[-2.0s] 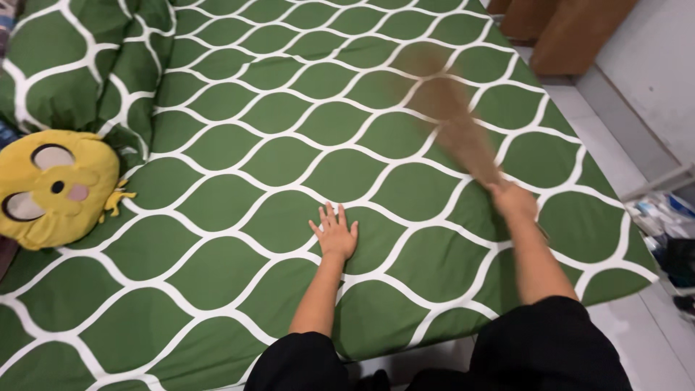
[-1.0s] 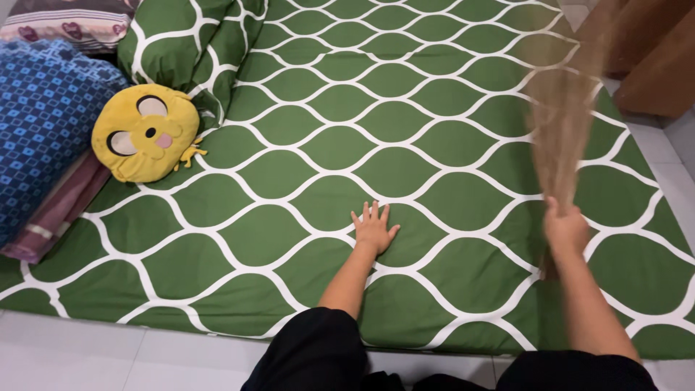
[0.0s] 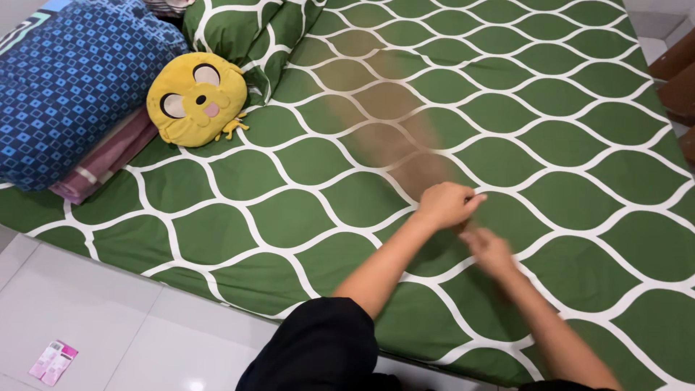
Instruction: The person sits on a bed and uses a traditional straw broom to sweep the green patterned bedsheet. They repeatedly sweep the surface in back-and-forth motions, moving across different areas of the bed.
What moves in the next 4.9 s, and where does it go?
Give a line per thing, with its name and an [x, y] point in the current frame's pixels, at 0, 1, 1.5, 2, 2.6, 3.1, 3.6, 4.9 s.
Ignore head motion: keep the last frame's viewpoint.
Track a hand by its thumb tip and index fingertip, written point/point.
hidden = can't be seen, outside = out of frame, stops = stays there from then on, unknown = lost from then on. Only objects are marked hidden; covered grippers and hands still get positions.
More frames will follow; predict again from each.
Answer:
brown straw broom: [410, 163] [435, 181] outside [454, 182] [479, 146] [591, 171] [393, 109] [539, 78]
left hand: [482, 200]/[471, 206] [416, 223]/[412, 201] [415, 220]/[411, 199] [415, 221]/[412, 198] [403, 214]/[395, 195] [402, 213]/[394, 191] [404, 200]/[395, 180] [386, 196]/[383, 173]
right hand: [466, 235]/[470, 235] [493, 233]/[510, 234] [644, 258]/[651, 280] [505, 232]/[518, 232] [500, 208]/[509, 215] [580, 208]/[591, 228] [422, 162]/[432, 167] [529, 100]/[535, 118]

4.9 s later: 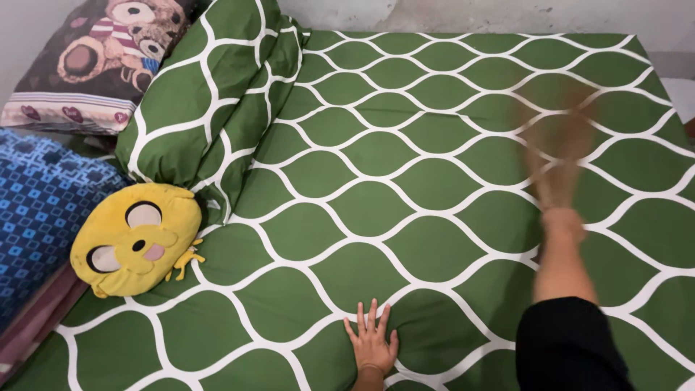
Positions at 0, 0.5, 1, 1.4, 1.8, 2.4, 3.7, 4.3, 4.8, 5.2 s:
brown straw broom: [556, 168] [380, 136] [596, 120] [543, 162] [654, 279] [634, 338] outside outside outside [669, 388]
left hand: [394, 331]/[387, 303] [393, 330]/[386, 303] [383, 314]/[386, 303] [391, 323]/[385, 298] [391, 312]/[384, 286] [415, 354]/[400, 319] outside outside outside outside/[434, 390]
right hand: [548, 196]/[557, 212] [419, 168]/[431, 170] [572, 145]/[572, 162] [552, 215]/[567, 227] [642, 338]/[659, 363] outside outside outside outside outside

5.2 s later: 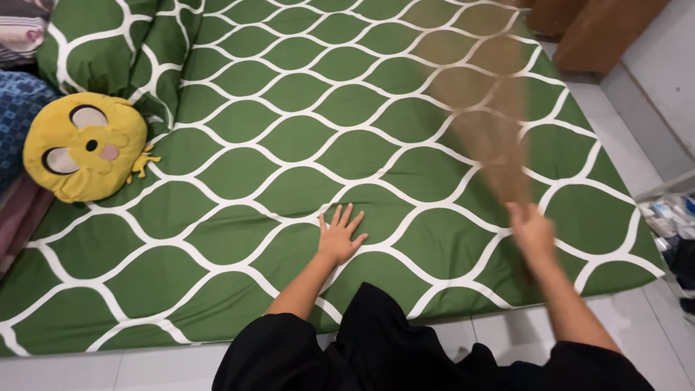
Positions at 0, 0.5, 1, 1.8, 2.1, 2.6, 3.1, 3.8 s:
brown straw broom: [500, 152] [547, 175] [369, 181] [390, 149] [419, 160] [486, 133] [561, 162] [479, 163]
left hand: [366, 236]/[363, 213] [354, 239]/[353, 217] [355, 237]/[355, 219] [355, 230]/[352, 220] stops
right hand: [512, 205]/[523, 213] [554, 212]/[577, 227] [430, 222]/[446, 211] [432, 202]/[443, 198] [456, 204]/[467, 205] [494, 187]/[506, 193] [558, 211]/[577, 226] [519, 220]/[536, 223]

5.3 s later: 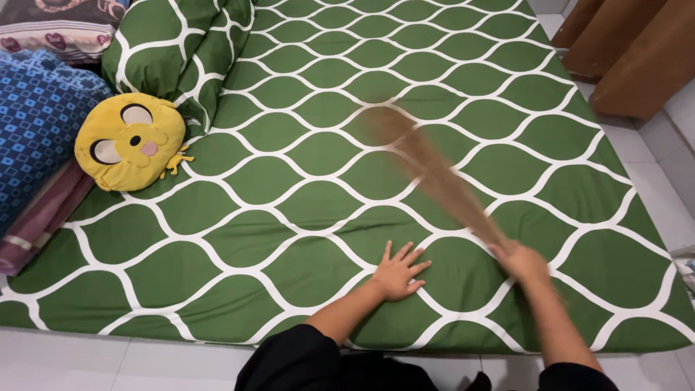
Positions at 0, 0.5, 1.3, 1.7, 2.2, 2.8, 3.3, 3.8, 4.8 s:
brown straw broom: [447, 190] [511, 199] [660, 273] [448, 195] [515, 167] [311, 207] [442, 150] [208, 261] [475, 157]
left hand: [423, 284]/[428, 262] [411, 262]/[404, 247] [411, 255]/[406, 245] [381, 241]/[371, 216] [366, 238]/[356, 217] [352, 239]/[353, 229] [353, 248]/[351, 238] [389, 273]/[385, 241] [402, 264]/[386, 245]
right hand: [491, 245]/[507, 245] [544, 266]/[561, 274] [660, 336]/[685, 367] [490, 260]/[502, 259] [539, 214]/[559, 226] [375, 235]/[389, 229] [451, 191]/[468, 202] [287, 255]/[304, 241] [453, 205]/[468, 207]

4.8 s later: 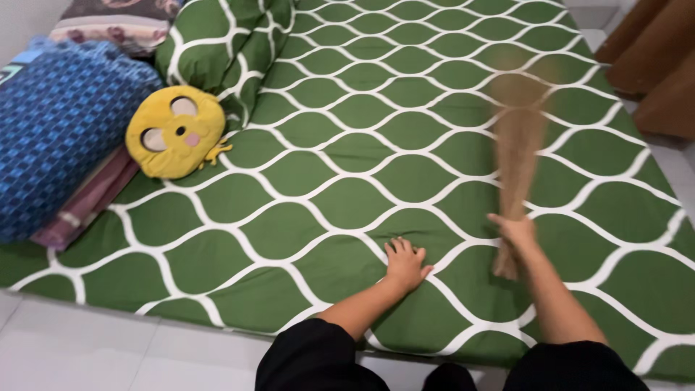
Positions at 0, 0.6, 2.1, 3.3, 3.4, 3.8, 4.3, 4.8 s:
brown straw broom: [517, 168] [379, 205] [497, 160] [531, 139] [496, 136] [404, 185] [646, 186] [413, 177]
left hand: [432, 268]/[417, 249] [369, 210]/[399, 216] [399, 220]/[380, 199] [403, 243]/[394, 218] [404, 243]/[394, 218] [402, 242]/[394, 218] [401, 241]/[394, 217] [405, 249]/[405, 226]
right hand: [489, 215]/[504, 219] [405, 254]/[399, 257] [522, 216]/[527, 219] [513, 196]/[511, 210] [492, 194]/[495, 205] [463, 231]/[477, 232] [612, 240]/[624, 263] [472, 228]/[489, 230]

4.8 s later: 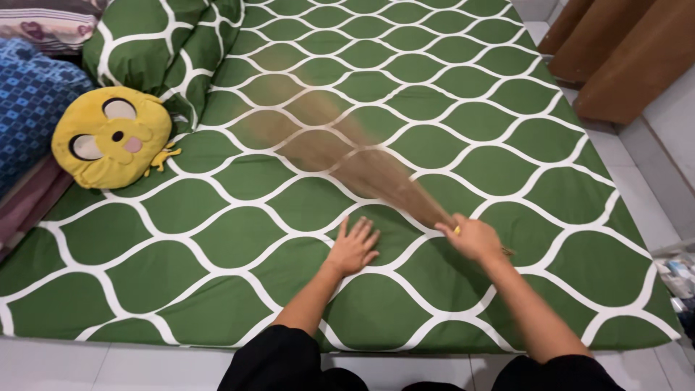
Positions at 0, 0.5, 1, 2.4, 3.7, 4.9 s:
brown straw broom: [378, 179] [535, 167] [339, 200] [412, 172] [546, 176] [397, 202]
left hand: [376, 253]/[374, 229] [375, 248]/[368, 235] [385, 255]/[388, 236] [382, 256]/[382, 233] [385, 251]/[383, 228] [380, 249]/[379, 232]
right hand: [439, 226]/[457, 226] [530, 213]/[544, 229] [414, 239]/[432, 235] [454, 218]/[466, 222] [557, 238]/[574, 249] [440, 258]/[452, 265]

